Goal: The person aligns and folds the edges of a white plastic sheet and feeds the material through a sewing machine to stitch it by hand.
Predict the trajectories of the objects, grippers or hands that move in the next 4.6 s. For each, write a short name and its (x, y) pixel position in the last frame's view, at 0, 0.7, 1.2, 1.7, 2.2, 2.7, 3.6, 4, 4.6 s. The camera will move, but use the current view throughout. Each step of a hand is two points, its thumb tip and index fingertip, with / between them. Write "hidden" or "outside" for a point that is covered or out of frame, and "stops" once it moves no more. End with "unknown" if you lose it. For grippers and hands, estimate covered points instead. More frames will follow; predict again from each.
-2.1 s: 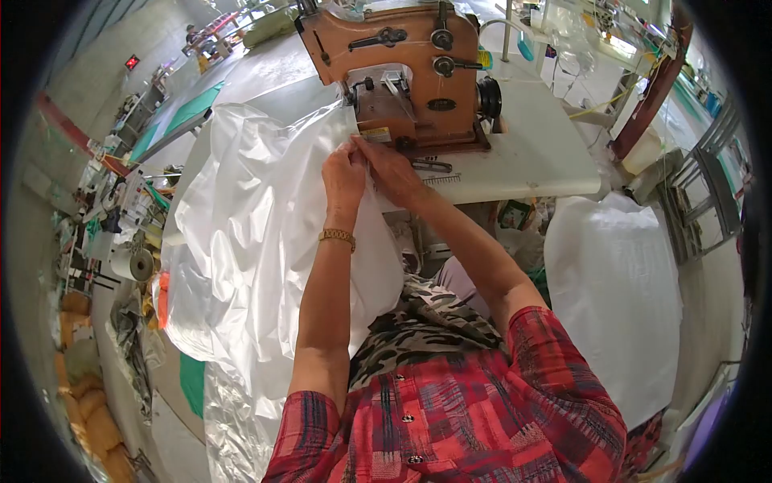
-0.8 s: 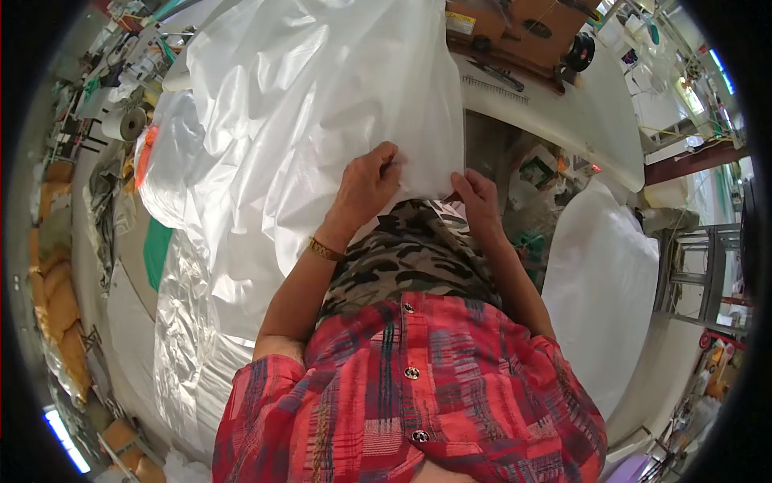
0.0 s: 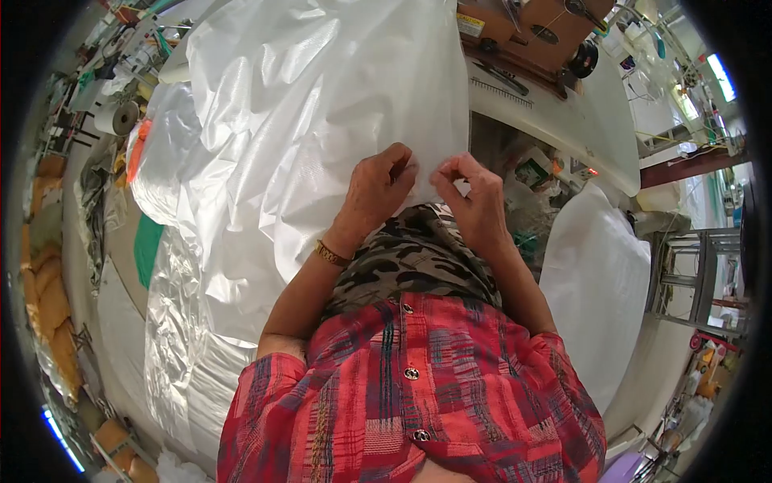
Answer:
white plastic sheet: (326, 115) (326, 127) (316, 124) (310, 132) (284, 58) (287, 100) (292, 114) (290, 96) (284, 97)
left hand: (412, 167)/(403, 167) (409, 156)/(404, 166) (408, 162)/(410, 161) (413, 155)/(409, 166) (350, 94)/(348, 93) (366, 154)/(369, 150) (382, 138)/(368, 126) (368, 129)/(364, 129) (377, 121)/(372, 87)
right hand: (437, 178)/(443, 175) (405, 222)/(409, 209) (432, 192)/(446, 189) (411, 202)/(417, 196) (288, 134)/(281, 103) (398, 133)/(395, 131) (405, 87)/(405, 70) (398, 83)/(408, 68) (395, 73)/(404, 52)

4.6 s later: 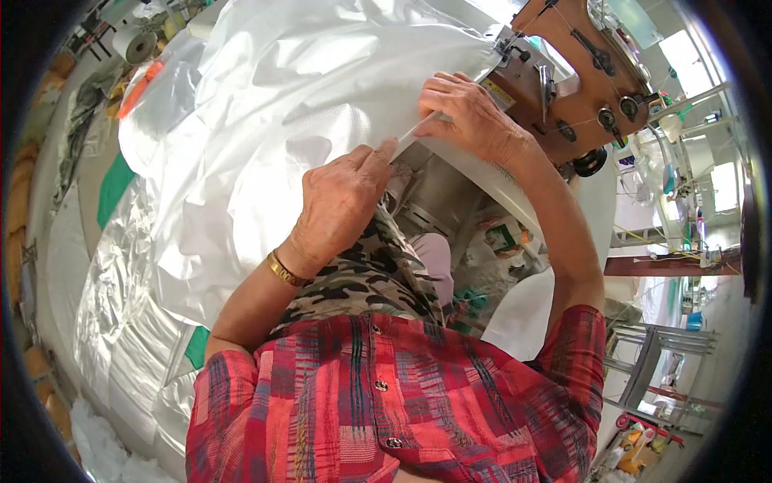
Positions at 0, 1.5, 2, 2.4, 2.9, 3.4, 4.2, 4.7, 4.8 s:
white plastic sheet: (304, 115) (299, 102) (295, 99) (295, 102) (312, 120) (347, 82) (368, 44) (326, 93) (316, 101)
left hand: (385, 174)/(392, 140) (380, 148)/(384, 132) (371, 129)/(374, 115) (366, 131)/(368, 120) (399, 195)/(410, 181) (417, 187)/(423, 180) (474, 91)/(478, 89) (329, 218)/(318, 190) (295, 230)/(284, 213)
right hand: (418, 131)/(434, 112) (462, 82)/(475, 73) (466, 70)/(480, 65) (463, 64)/(482, 63) (477, 77)/(486, 67) (482, 85)/(487, 68) (484, 86)/(496, 67) (484, 131)/(493, 111) (446, 166)/(454, 150)

